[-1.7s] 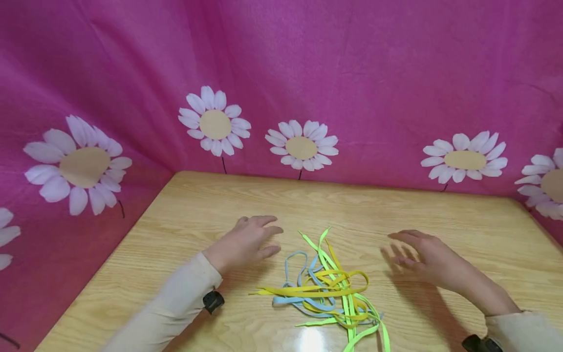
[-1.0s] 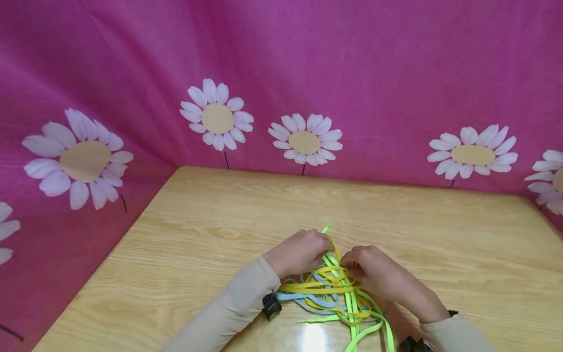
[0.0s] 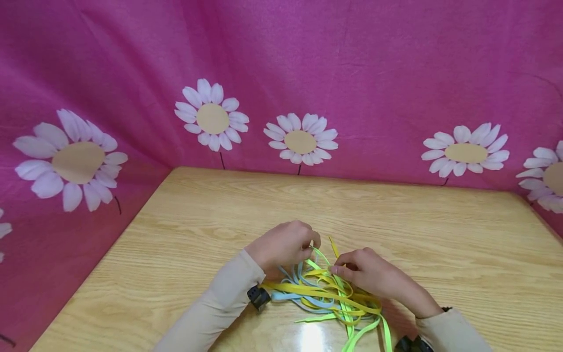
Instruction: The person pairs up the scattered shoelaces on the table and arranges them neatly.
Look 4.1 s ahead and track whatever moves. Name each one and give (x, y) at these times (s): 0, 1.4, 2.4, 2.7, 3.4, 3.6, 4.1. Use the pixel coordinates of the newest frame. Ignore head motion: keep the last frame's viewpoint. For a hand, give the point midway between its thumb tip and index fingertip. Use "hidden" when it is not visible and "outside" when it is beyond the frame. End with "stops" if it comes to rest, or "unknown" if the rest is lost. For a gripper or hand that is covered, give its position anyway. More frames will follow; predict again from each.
neon green shoelace: (355, 323) (366, 221) (337, 211) (346, 209) (340, 217) stops
left hand: (318, 249) (257, 212) (229, 196) (226, 195) (232, 201) (230, 205) (225, 202)
right hand: (333, 270) (406, 226) (455, 228) (476, 225) (455, 220) stops

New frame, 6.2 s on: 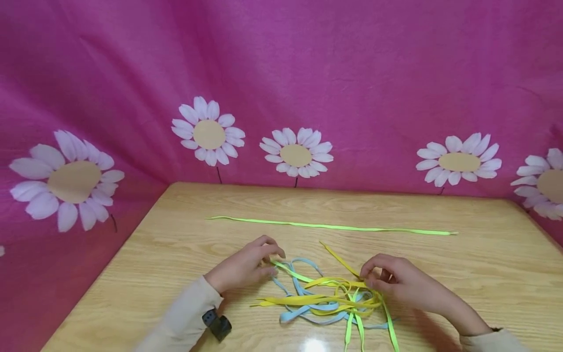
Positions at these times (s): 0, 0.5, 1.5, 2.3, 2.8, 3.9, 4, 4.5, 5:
neon green shoelace: (356, 306) (358, 309) (365, 305) (383, 302) (381, 264) (353, 227) (350, 227) (344, 227) (343, 224)
left hand: (284, 262) (284, 270) (289, 256) (281, 248) (271, 236) (223, 209) (222, 208) (217, 209) (215, 209)
right hand: (365, 275) (359, 283) (363, 286) (377, 303) unknown

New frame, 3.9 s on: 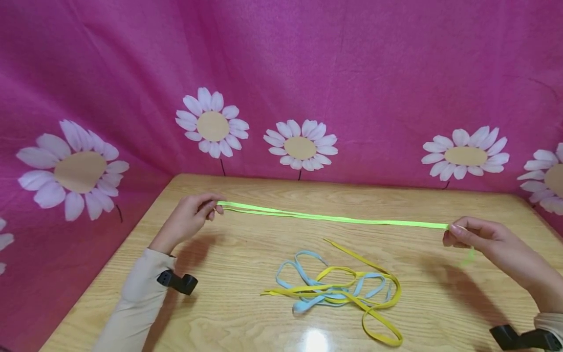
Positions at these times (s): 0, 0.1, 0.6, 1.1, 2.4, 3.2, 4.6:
neon green shoelace: (356, 221) (353, 221) (348, 221) (347, 218) (338, 220) stops
left hand: (227, 202) (226, 200) (221, 201) (219, 202) (225, 204) (221, 204) (251, 211)
right hand: (445, 232) (450, 232) (461, 227) (469, 224) (460, 221) (456, 222) (434, 224)

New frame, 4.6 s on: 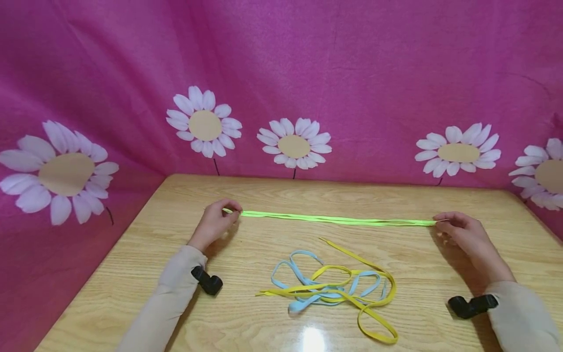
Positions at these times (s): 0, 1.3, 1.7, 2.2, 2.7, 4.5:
yellow shoelace: (369, 311) (371, 331) (366, 321) (363, 321) (353, 316) (360, 273)
light blue shoelace: (318, 294) (315, 295) (311, 294) (311, 295) (307, 294) (294, 294)
left hand: (246, 211) (298, 286) (301, 288) (312, 293) (317, 295) (291, 270)
right hand: (428, 221) (383, 288) (391, 252) (417, 214) (441, 209) (482, 215)

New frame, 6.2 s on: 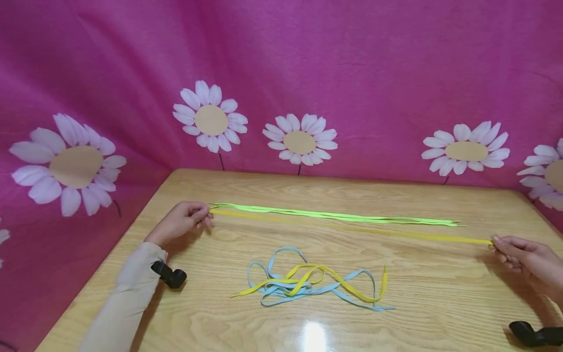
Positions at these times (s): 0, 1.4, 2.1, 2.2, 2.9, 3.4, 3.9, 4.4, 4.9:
yellow shoelace: (350, 228) (342, 236) stops
yellow shoelace: (317, 269) (317, 269) (317, 269) (317, 269) (317, 269) (317, 269) (317, 269) (313, 272) (309, 280)
left hand: (217, 212) (214, 218) (212, 216) (212, 215) (210, 213) (236, 215) (284, 261) (290, 293) (285, 285)

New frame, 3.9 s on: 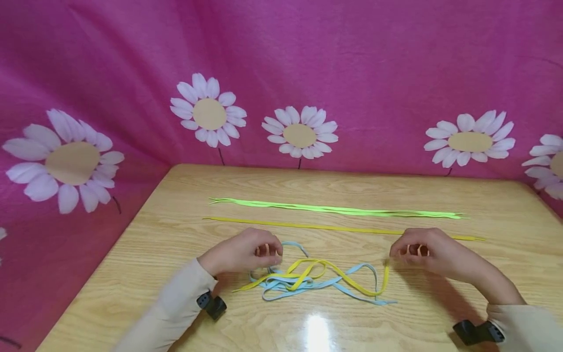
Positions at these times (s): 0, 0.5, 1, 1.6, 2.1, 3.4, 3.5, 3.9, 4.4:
yellow shoelace: (317, 262) (315, 266) (310, 274) (311, 291) (330, 285) (364, 231) (364, 230) (368, 220) (370, 219)
left hand: (285, 256) (291, 288) (286, 280) (300, 274) (298, 294) (280, 251) (279, 250) (261, 230) (232, 215)
right hand: (396, 253) (382, 280) (402, 261) (426, 237) (444, 227) (513, 203) (514, 203) (521, 202) (518, 207)

